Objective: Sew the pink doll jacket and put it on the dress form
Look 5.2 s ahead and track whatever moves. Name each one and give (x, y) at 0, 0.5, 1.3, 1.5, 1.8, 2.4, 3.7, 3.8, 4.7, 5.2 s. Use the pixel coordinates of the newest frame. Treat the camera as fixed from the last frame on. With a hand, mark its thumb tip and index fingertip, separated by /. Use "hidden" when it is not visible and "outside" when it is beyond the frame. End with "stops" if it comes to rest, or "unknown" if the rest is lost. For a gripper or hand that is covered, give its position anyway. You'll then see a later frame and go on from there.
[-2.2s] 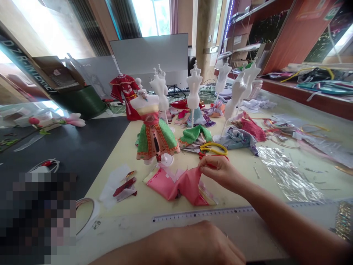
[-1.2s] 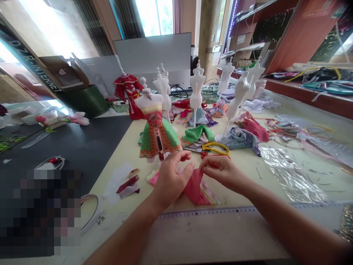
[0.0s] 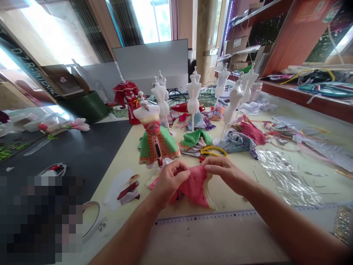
pink doll jacket: (188, 185) (188, 182) (197, 194) (199, 193) (199, 196) (201, 202) (198, 203) (197, 204) (189, 196) (195, 199)
left hand: (192, 171)/(189, 175) (190, 167)/(188, 170) (217, 229)/(217, 232) (217, 218)/(215, 218) (214, 215)/(216, 210) (209, 188)/(211, 185) (197, 182)/(199, 184) (195, 181)/(196, 183) (213, 205)/(215, 209) (204, 200)/(207, 191)
right hand: (204, 167)/(203, 173) (203, 168)/(207, 171) (243, 231)/(242, 235) (242, 226)/(240, 226) (245, 223)/(239, 213) (245, 220)/(239, 203) (236, 220)/(232, 197) stops

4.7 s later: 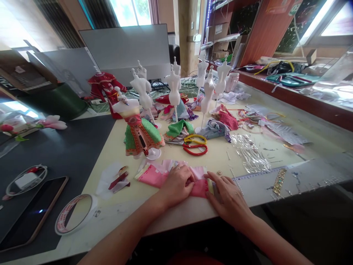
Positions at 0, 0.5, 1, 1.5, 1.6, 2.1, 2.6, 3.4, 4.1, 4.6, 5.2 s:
left hand: (193, 181)/(194, 184) (184, 179)/(187, 171) (193, 184)/(193, 184) (194, 183)/(193, 180) (194, 183)/(193, 181) (193, 183)/(192, 185) (192, 186)/(192, 186) (194, 186)/(193, 186) (190, 188)/(196, 182) (183, 188)/(185, 190) (183, 189)/(187, 185)
right hand: (209, 190)/(207, 174) (209, 189)/(206, 175) (209, 190)/(207, 174) (208, 190)/(207, 173) (207, 190)/(207, 172) (215, 185)/(214, 170) (217, 193)/(217, 198) (211, 192)/(210, 194) (215, 190)/(214, 194) stops

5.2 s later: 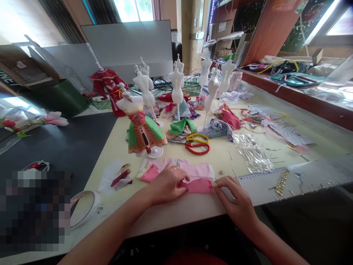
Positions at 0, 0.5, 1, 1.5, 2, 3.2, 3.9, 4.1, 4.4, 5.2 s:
left hand: (186, 188)/(190, 184) (181, 188)/(184, 188) (182, 181)/(188, 182) (187, 173)/(189, 174) (187, 173)/(191, 170) stops
right hand: (218, 187)/(217, 190) (219, 193)/(218, 196) (217, 189)/(217, 191) (217, 184)/(216, 182) (216, 183)/(216, 182) (215, 182)/(217, 183) (215, 182)/(217, 182) (215, 182)/(217, 182) (215, 182)/(217, 183) (214, 182)/(212, 183)

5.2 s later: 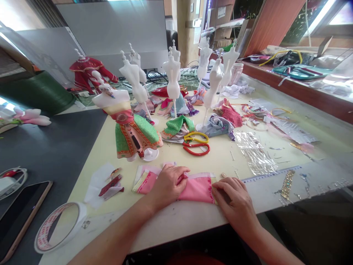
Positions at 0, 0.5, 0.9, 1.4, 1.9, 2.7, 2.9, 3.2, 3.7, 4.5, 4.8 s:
left hand: (185, 178)/(191, 173) (183, 173)/(187, 168) (183, 176)/(188, 169) (217, 228)/(210, 191) (213, 229)/(206, 193) (223, 221)/(217, 189) (222, 221)/(217, 190) (222, 218)/(217, 191) (221, 217)/(217, 191) (220, 217)/(216, 197) (220, 217)/(216, 199)
right hand: (216, 189)/(214, 190) (215, 188)/(213, 189) (215, 189)/(213, 190) (215, 189)/(213, 190) (215, 189)/(213, 190) (220, 189)/(214, 190) (220, 188)/(214, 189) (224, 188)/(218, 187) (225, 175)/(219, 176) (218, 171)/(219, 175) (219, 171)/(219, 175)

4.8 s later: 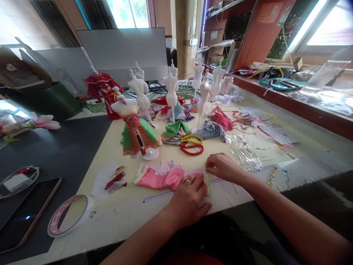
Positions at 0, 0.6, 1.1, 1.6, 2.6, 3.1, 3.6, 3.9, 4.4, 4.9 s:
left hand: (210, 205)/(207, 190) (209, 204)/(207, 190) (209, 205)/(207, 190) (210, 204)/(206, 190) (209, 204)/(207, 189) (209, 203)/(207, 188) (208, 194)/(205, 175) (209, 195)/(205, 174) (209, 196)/(206, 175) (210, 198)/(206, 176)
right hand: (211, 167)/(211, 170) (209, 168)/(207, 170) (210, 169)/(207, 172) (208, 169)/(205, 172) (207, 172)/(204, 177) (208, 173)/(203, 177) (207, 173)/(204, 177) (207, 172)/(206, 177) (209, 171)/(206, 175) (216, 178)/(209, 180)

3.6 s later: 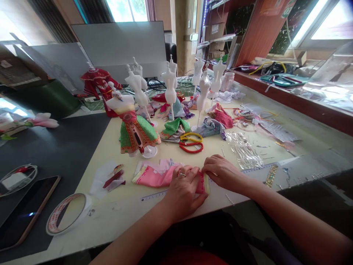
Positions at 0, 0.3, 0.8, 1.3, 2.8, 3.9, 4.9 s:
left hand: (207, 193)/(204, 173) (208, 193)/(204, 172) (208, 195)/(205, 173) (209, 196)/(205, 174) (209, 195)/(205, 174) (208, 195)/(205, 174) (185, 172)/(186, 174)
right hand: (207, 171)/(203, 175) (207, 170)/(205, 176) (208, 170)/(205, 173) (215, 177)/(209, 178) (212, 178)/(206, 178) (208, 178)/(202, 179) (206, 177)/(202, 178)

